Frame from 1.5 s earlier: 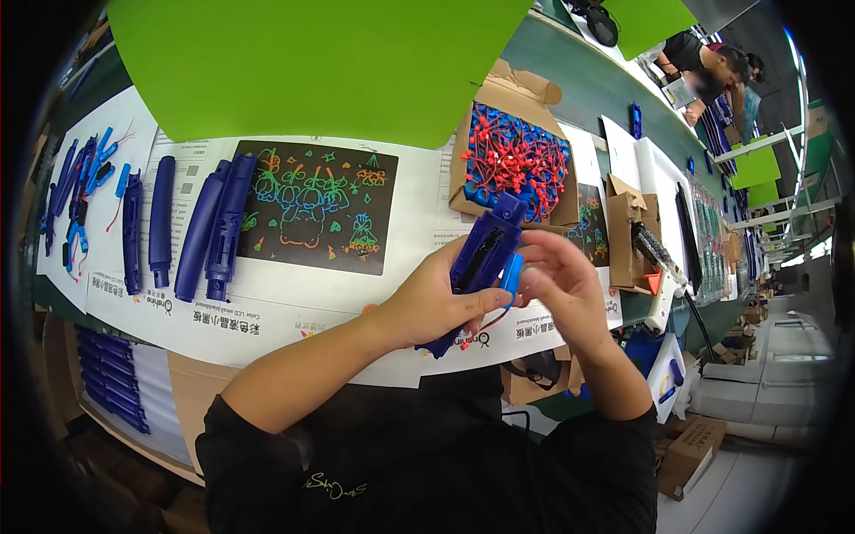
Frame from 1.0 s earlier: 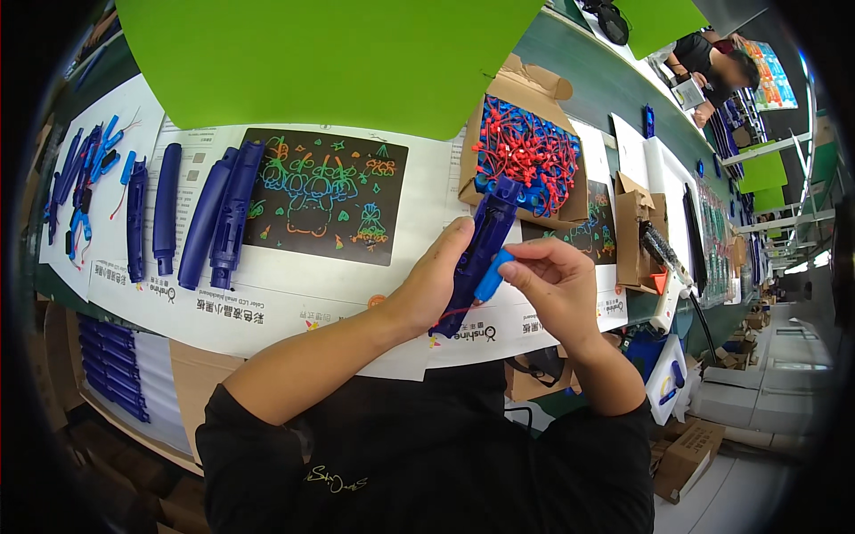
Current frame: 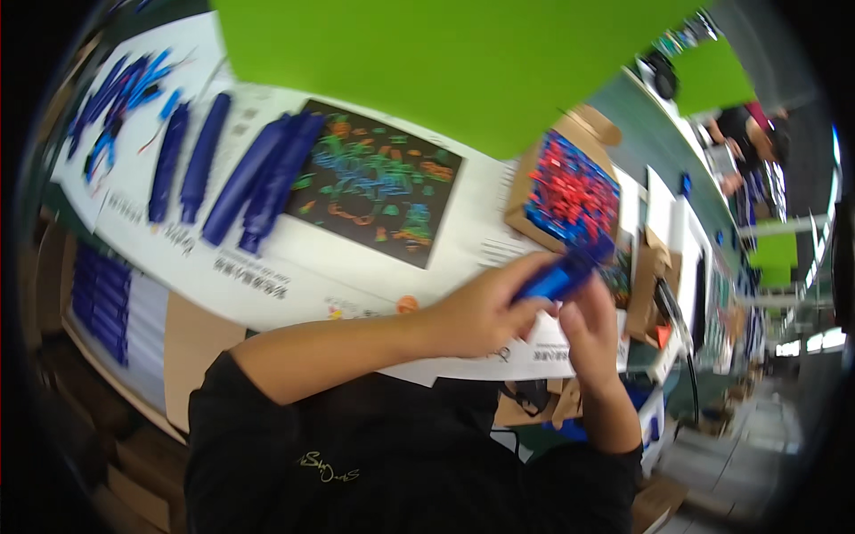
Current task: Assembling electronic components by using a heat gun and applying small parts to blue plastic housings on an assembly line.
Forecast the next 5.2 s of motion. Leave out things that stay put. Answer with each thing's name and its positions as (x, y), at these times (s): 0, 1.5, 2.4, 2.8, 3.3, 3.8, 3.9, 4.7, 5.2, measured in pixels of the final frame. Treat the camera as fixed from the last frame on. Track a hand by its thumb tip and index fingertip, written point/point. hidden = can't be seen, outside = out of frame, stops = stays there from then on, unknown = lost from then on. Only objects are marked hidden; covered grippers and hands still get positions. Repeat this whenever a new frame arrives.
dark blue plastic housing: (561, 276) (681, 181) stops
dark blue plastic housing: (281, 180) (566, 284) (504, 282) (500, 286) (493, 285) (478, 277) stops
white hot glue gun: (673, 327) (673, 327) (673, 327) (693, 330) (743, 377) (780, 435) (782, 399) (738, 389) (736, 382)
blue battery with red wire: (550, 283) (683, 178) stops
left hand: (543, 313)/(565, 269) (540, 255)/(543, 201) (521, 255)/(527, 258) (521, 256)/(525, 262) (513, 248)/(523, 260) (506, 237)/(520, 253) (505, 237)/(520, 253) (502, 243)/(521, 256) (501, 244)/(520, 255)
right hand: (563, 307)/(581, 253) (599, 340)/(624, 300) (678, 359)/(661, 370) (678, 355)/(679, 347) (715, 394)/(730, 362) unknown

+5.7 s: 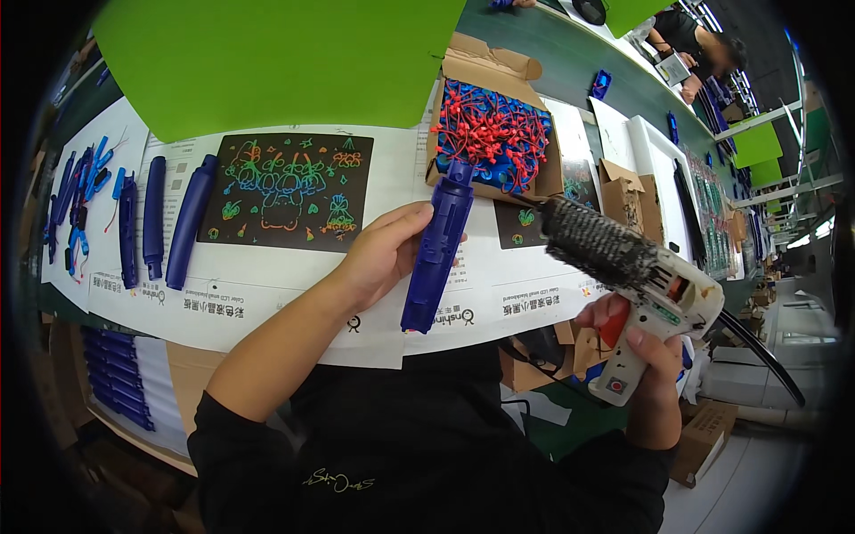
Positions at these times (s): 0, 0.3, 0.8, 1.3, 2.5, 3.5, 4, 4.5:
dark blue plastic housing: (438, 247) (445, 246) (446, 248) (448, 245) (436, 247) (402, 221) (385, 208) (442, 236)
white hot glue gun: (648, 283) (615, 277) (586, 310) (592, 299) (598, 254) (664, 251) stops
blue battery with red wire: hidden hidden hidden hidden hidden hidden (519, 183) (470, 238)
right hand: (636, 336)/(621, 297) (598, 332)/(583, 307) (561, 361)/(551, 334) (571, 347)/(561, 323) (585, 301)/(576, 265) (673, 253)/(672, 288) (508, 189)/(523, 189) (489, 276)/(491, 268)

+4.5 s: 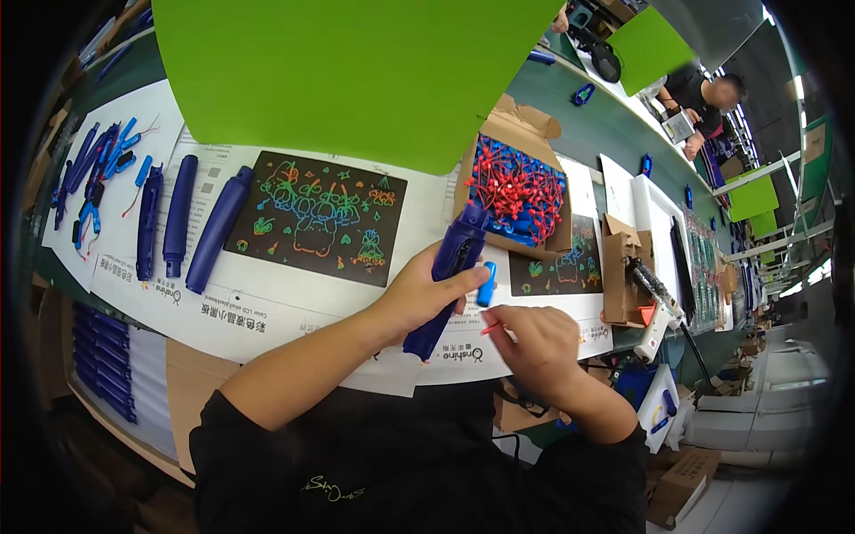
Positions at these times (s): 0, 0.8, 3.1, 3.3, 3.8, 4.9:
dark blue plastic housing: (448, 276) (457, 280) (575, 129) stops
dark blue plastic housing: (216, 230) (216, 230) (216, 230) (216, 230) (223, 202) (450, 278)
white hot glue gun: (660, 302) (660, 302) (660, 302) (660, 302) (660, 302) (678, 290)
blue battery with red wire: (486, 283) (501, 276) (574, 123) stops
left hand: (482, 270)/(476, 258) (454, 242)/(480, 252) (475, 262)/(471, 232) (441, 237)/(445, 211) (226, 211)/(227, 188) (442, 279)/(450, 270)
right hand: (499, 318)/(502, 311) (512, 263)/(504, 251) (626, 82)/(620, 100) (628, 513)/(633, 467) (617, 527)/(630, 494) (663, 327)/(668, 331)

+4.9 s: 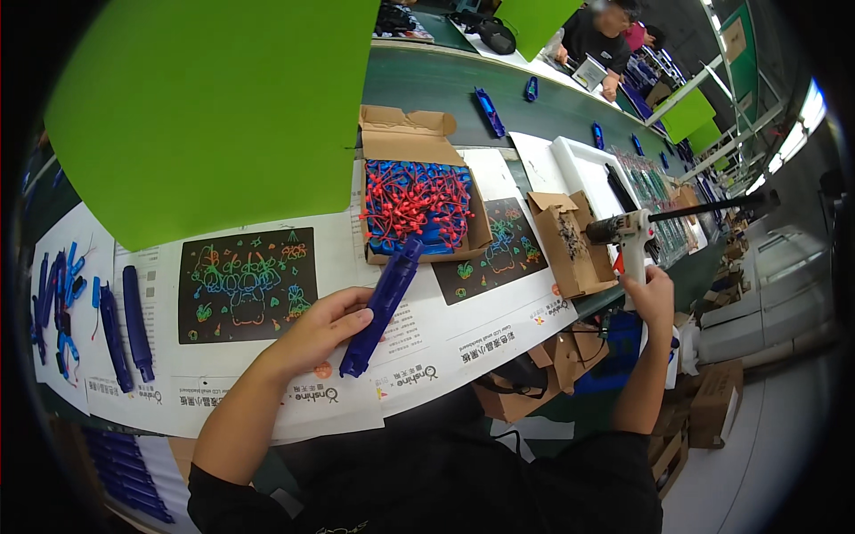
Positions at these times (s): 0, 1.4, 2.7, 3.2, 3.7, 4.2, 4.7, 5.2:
dark blue plastic housing: (382, 306) (369, 278) (371, 279) (370, 274) (370, 275) (370, 275) (375, 277) (362, 273)
white hot glue gun: (632, 234) (536, 267) (514, 286) (514, 261) (513, 259) (503, 278) (511, 251) (533, 245)
left hand: (371, 311)/(381, 298) (353, 270)/(378, 264) (355, 272)/(378, 265) (352, 270)/(377, 266) (352, 270)/(377, 266) (353, 271)/(376, 266) (359, 274)/(378, 266) (339, 268)/(365, 258)
right hand: (626, 277)/(633, 277) (513, 326)/(494, 293) (498, 330)/(490, 312) (494, 310)/(486, 294) (495, 303)/(485, 287) (495, 322)/(486, 307) (500, 296)/(492, 281) (548, 285)/(526, 256)

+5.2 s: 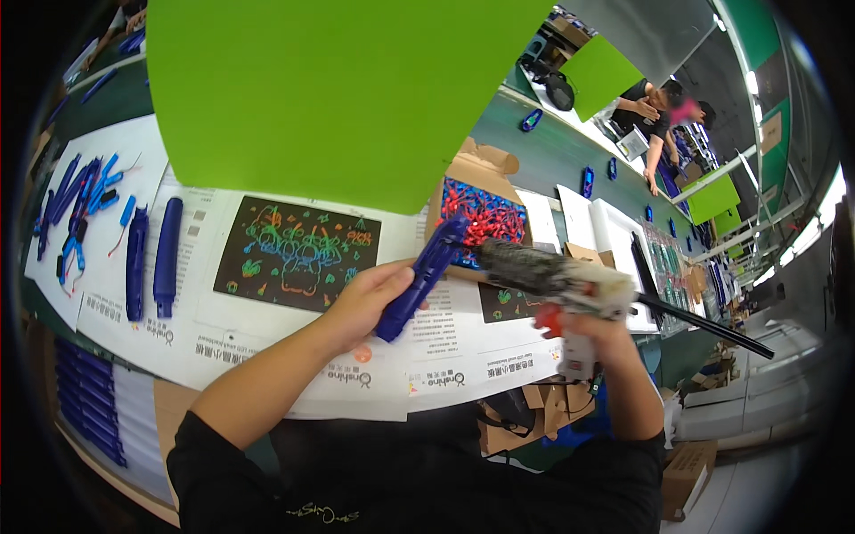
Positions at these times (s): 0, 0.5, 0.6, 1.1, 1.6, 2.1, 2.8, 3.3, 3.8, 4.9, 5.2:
dark blue plastic housing: (422, 276) (409, 256) (407, 255) (413, 262) (415, 260) (421, 279) (433, 290) (405, 277) (397, 271) (417, 284) (423, 288)
white hot glue gun: (577, 286) (639, 323) (630, 323) (628, 313) stops
blue battery with red wire: hidden hidden hidden hidden hidden hidden hidden (486, 271) (496, 254) (501, 252) (419, 293)
left hand: (407, 266)/(425, 264) (390, 254)/(411, 244) (389, 253)/(408, 244) (398, 258)/(418, 252) (396, 263)/(416, 250) (410, 280)/(429, 268) (407, 283)/(441, 282) (383, 270)/(414, 273) (377, 259)/(404, 261) (402, 280)/(421, 272) (407, 283)/(424, 277)
right hand: (583, 320)/(567, 294) (642, 324)/(630, 323) (640, 322)/(628, 323) (631, 320)/(631, 340) (516, 265)/(521, 258) (517, 266)/(519, 253) (701, 336)/(676, 358) (508, 278)/(505, 273) (502, 261)/(506, 252) (514, 257)/(512, 229) (459, 282)/(453, 267)

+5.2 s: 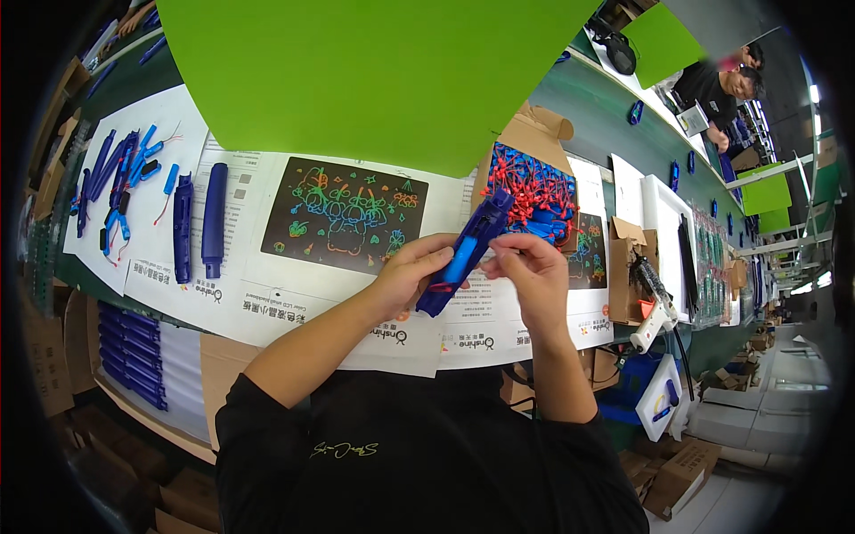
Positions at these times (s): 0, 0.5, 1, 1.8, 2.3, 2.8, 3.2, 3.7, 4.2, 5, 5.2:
dark blue plastic housing: (465, 252) (463, 239) (459, 247) (461, 247) (452, 249) (485, 253) (603, 115) (609, 132) stops
dark blue plastic housing: (214, 219) (214, 219) (214, 219) (214, 219) (214, 219) (214, 219) (218, 191) (249, 211) (594, 288) (502, 266) (494, 271)
white hot glue gun: (657, 304) (657, 304) (657, 304) (657, 304) (657, 304) (657, 304) (657, 304) (657, 304) (657, 304) (676, 299) (665, 281)
blue battery with red wire: (460, 259) (447, 287) (478, 276) (466, 243) (453, 240) (506, 252) (592, 112) (600, 118) (611, 126) stops
left hand: (449, 248)/(467, 241) (442, 239)/(457, 231) (449, 239)/(465, 231) (452, 245)/(466, 237) (451, 249)/(461, 242) (485, 287)/(484, 253) (229, 222)/(202, 204) (262, 224)/(215, 170) (543, 295)/(560, 282) (488, 295)/(495, 284) (487, 290)/(495, 282)
right hand: (499, 252)/(496, 237) (461, 273)/(469, 256) (496, 263)/(493, 250) (475, 229)/(480, 220) (468, 237)/(467, 225) (484, 265)/(474, 239) (583, 98)/(583, 100) (608, 108)/(611, 103) (616, 250)/(622, 227) (656, 319)/(659, 319) (650, 310)/(649, 297)

